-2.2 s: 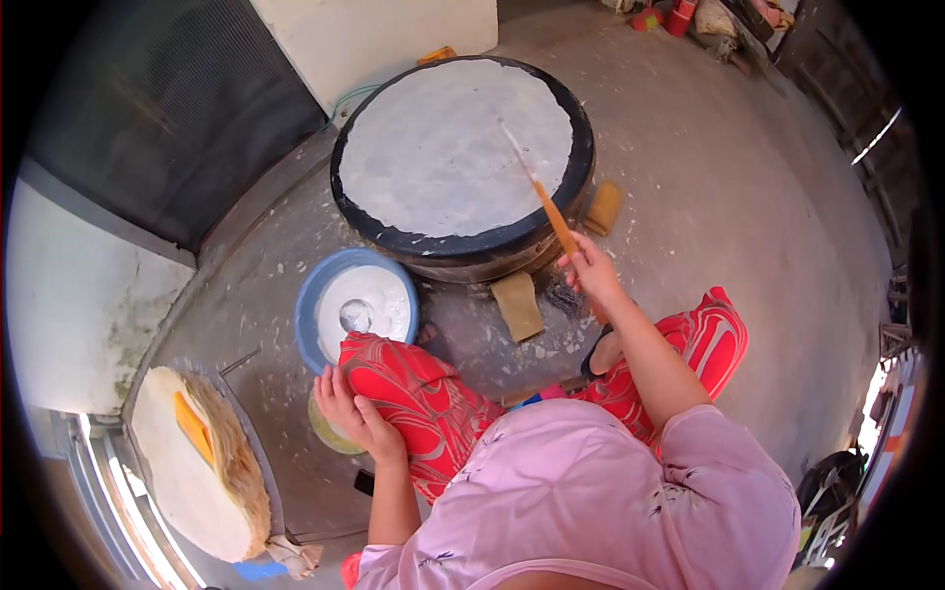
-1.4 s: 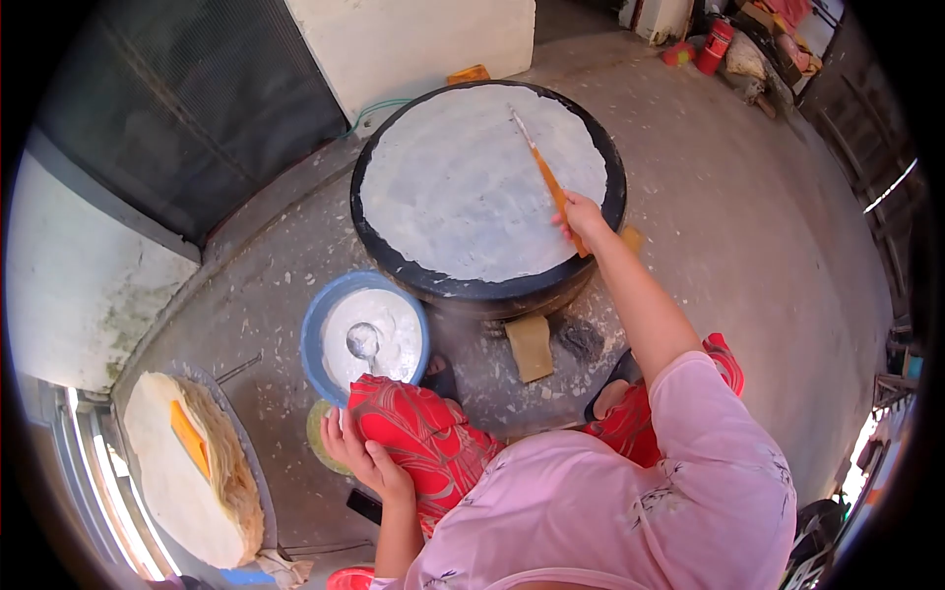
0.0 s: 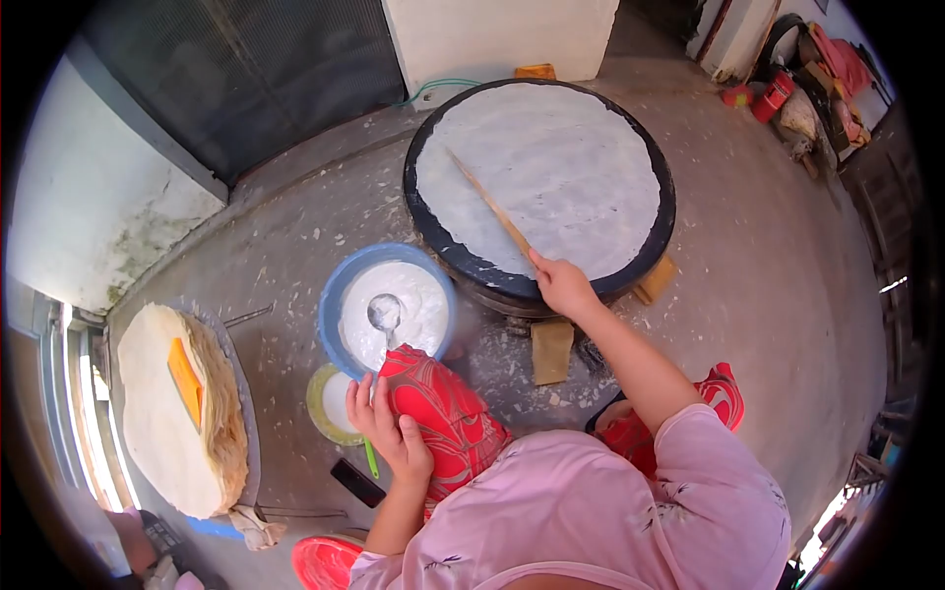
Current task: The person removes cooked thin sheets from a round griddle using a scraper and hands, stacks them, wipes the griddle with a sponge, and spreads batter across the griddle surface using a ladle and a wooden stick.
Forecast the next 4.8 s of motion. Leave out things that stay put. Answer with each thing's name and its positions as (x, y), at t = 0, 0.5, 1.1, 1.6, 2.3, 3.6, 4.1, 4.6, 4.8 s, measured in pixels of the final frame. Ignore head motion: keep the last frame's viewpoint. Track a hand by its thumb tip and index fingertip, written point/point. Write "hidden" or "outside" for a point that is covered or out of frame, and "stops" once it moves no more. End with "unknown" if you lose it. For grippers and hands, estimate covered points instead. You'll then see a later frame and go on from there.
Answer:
long wooden spreading stick: (498, 211) (527, 250) (429, 313) stops
orange scraper: (185, 381) (185, 381) (185, 381) (178, 373) (210, 329) (649, 134) (584, 79) (401, 138) (391, 204)
left hand: (409, 415)/(382, 381) (398, 421)/(377, 385) (387, 422)/(362, 393) (192, 398)/(186, 391) (201, 393)/(201, 388) (438, 337)/(411, 312) (439, 303)/(409, 283) (425, 313)/(399, 299) (421, 334)/(394, 316)
right hand: (545, 269)/(533, 246) (544, 285)/(536, 266) (455, 350)/(454, 323) (532, 377)/(529, 370) (484, 365)/(491, 329) (667, 137)/(681, 121) (597, 77)/(595, 56) (422, 115)/(397, 107) (399, 173)/(384, 178)

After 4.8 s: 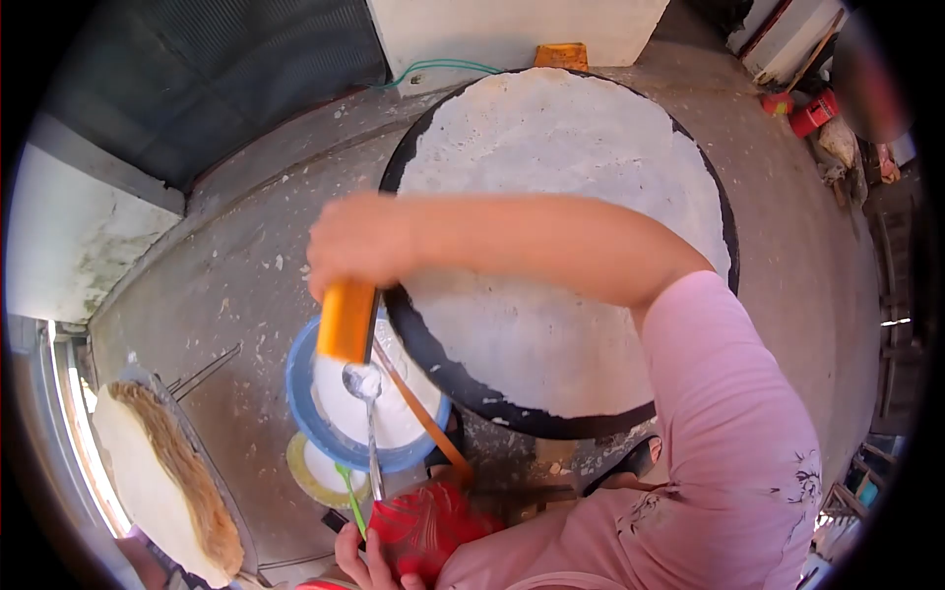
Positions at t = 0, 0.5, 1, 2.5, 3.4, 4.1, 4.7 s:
orange scraper: (349, 317) (769, 260) (633, 513) (348, 356) (353, 189) (599, 575) (622, 580)
left hand: (411, 575)/(373, 532) outside/(362, 569) outside/(358, 565) outside/(351, 563) outside/(348, 565) outside/(362, 581) (545, 464)/(573, 443)
right hand: (356, 273)/(332, 283) (764, 259)/(778, 245) (629, 483)/(654, 460) (442, 336)/(453, 290) (407, 176)/(424, 161) (607, 534)/(602, 513) (621, 534)/(615, 526)

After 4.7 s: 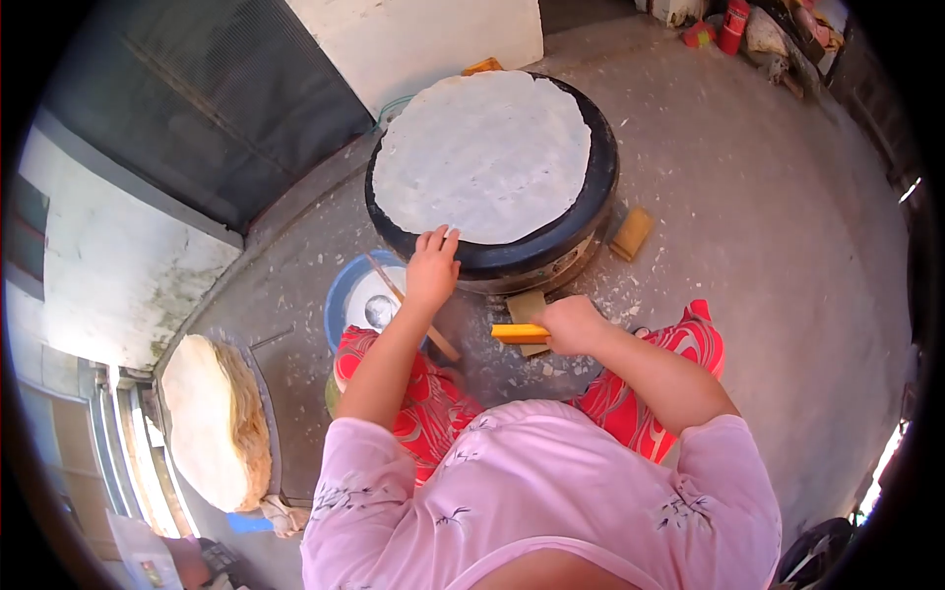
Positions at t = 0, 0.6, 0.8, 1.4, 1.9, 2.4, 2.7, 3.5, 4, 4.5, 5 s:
orange scraper: (521, 333) (531, 313) (529, 283) (452, 214) (433, 225) (485, 213) (531, 272) (514, 253) (300, 191) (210, 398) (314, 315)
thin round cooked sheet: (481, 156) (487, 142) (487, 140) (479, 136) (479, 126) (464, 97) (469, 153) (373, 179) (266, 257) (163, 405) (209, 422)
left hand: (455, 264)/(456, 230) (447, 201)/(444, 200) (443, 193)/(441, 191) (441, 179)/(440, 179) (445, 137)/(444, 136) (417, 122)/(421, 110) (423, 235)/(428, 217) (272, 135)/(275, 137) (146, 278)/(147, 268) (159, 490)/(147, 476) (234, 506)/(230, 497)
right hand: (553, 339)/(544, 331) (563, 320)/(553, 310) (557, 296)/(547, 280) (469, 223)/(464, 216) (451, 222)/(450, 219) (523, 211)/(508, 201) (563, 280)/(550, 262) (503, 181)/(504, 155) (252, 140)/(250, 132) (162, 365)/(155, 361) (273, 282)/(266, 269)

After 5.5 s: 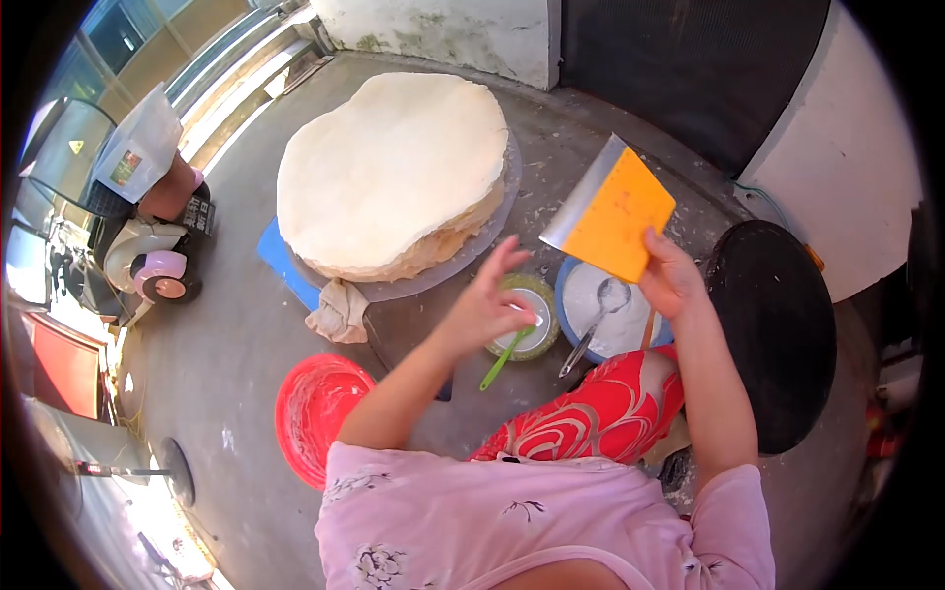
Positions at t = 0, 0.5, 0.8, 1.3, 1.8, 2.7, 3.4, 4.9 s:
orange scraper: (611, 211) (455, 123) (466, 133) stops
tan sponge: (669, 438) (669, 438) (669, 438) (675, 435) (679, 431) (775, 253) (753, 342) (753, 474)
left hand: (521, 297)/(514, 244) (443, 146)/(444, 142) (451, 154)/(464, 149) (587, 336)/(582, 303) (654, 388)/(668, 348) (685, 387)/(689, 354) (675, 385)/(683, 353) (696, 402)/(708, 375)
right hand: (650, 227)/(630, 220) (682, 286)/(673, 282) (681, 377)/(676, 376) (661, 443)/(685, 450) (683, 444)/(711, 418) (780, 268)/(785, 269) (763, 370)/(769, 356) (755, 471)/(753, 485)

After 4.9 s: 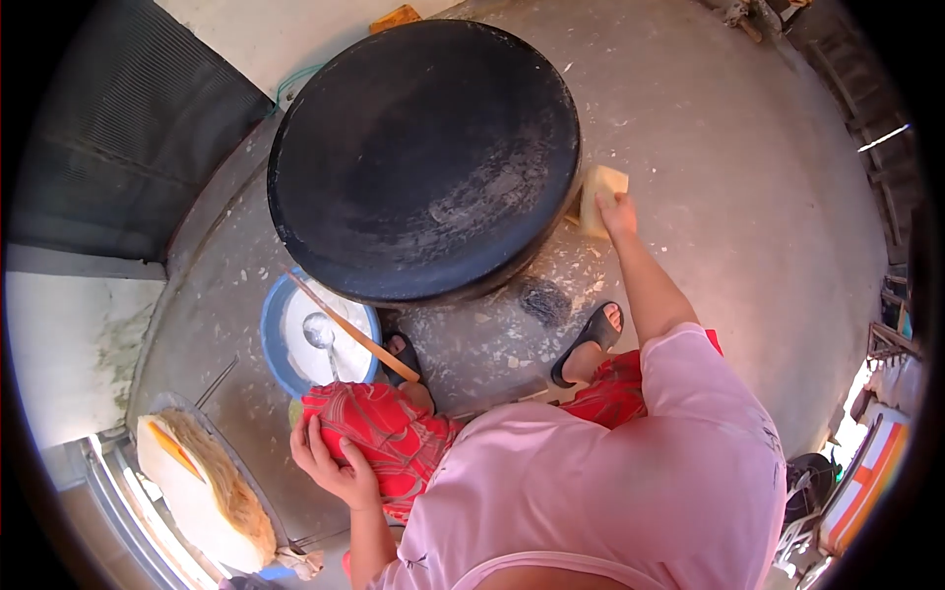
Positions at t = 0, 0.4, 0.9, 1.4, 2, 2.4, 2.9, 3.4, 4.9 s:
long wooden spreading stick: (353, 330) (353, 330) (350, 327) (297, 339) (319, 425) (318, 424) (324, 417) (329, 426) (335, 296)
green spatula: (320, 421) (320, 421) (320, 421) (335, 431) (352, 423) (332, 433) (335, 432) (327, 432) (291, 417)
left hand: (342, 441)/(314, 420) (340, 442)/(311, 421) (325, 464)/(288, 447) (351, 454)/(334, 450) (365, 460)/(375, 458) (350, 458)/(359, 455) (349, 458)/(358, 455) (345, 461)/(351, 464) (315, 455)/(314, 456)
right hand: (596, 202)/(618, 201) (581, 241)/(585, 232) (393, 378)/(402, 357) (348, 355)/(340, 340) (326, 423)/(326, 416) (326, 419)/(327, 418) (333, 416)/(326, 414) (325, 427)/(319, 427) (440, 333)/(419, 315)

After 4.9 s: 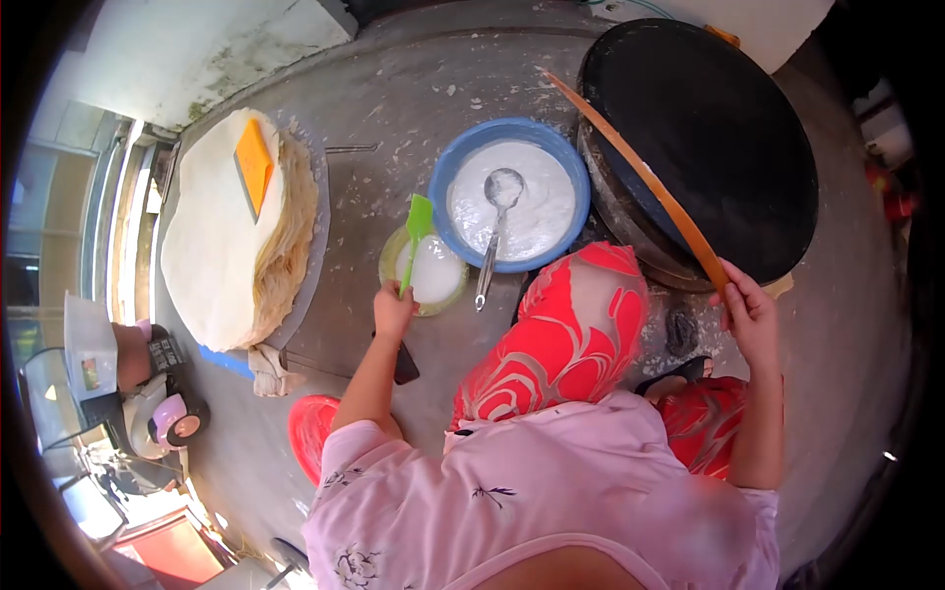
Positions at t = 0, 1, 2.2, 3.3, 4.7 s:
long wooden spreading stick: (653, 183) (671, 165) (685, 204) (637, 208) (652, 204)
green spatula: (415, 236) (492, 137) (465, 211) (432, 270) (549, 228)
left hand: (410, 289)/(405, 289) (464, 139)/(458, 141) (461, 233)/(454, 234) (438, 301)/(442, 302) (535, 253)/(532, 256)
right hand: (728, 286)/(721, 261) (749, 277)/(745, 247) (747, 311)/(749, 278) (713, 303)/(709, 273) (715, 300)/(714, 272)

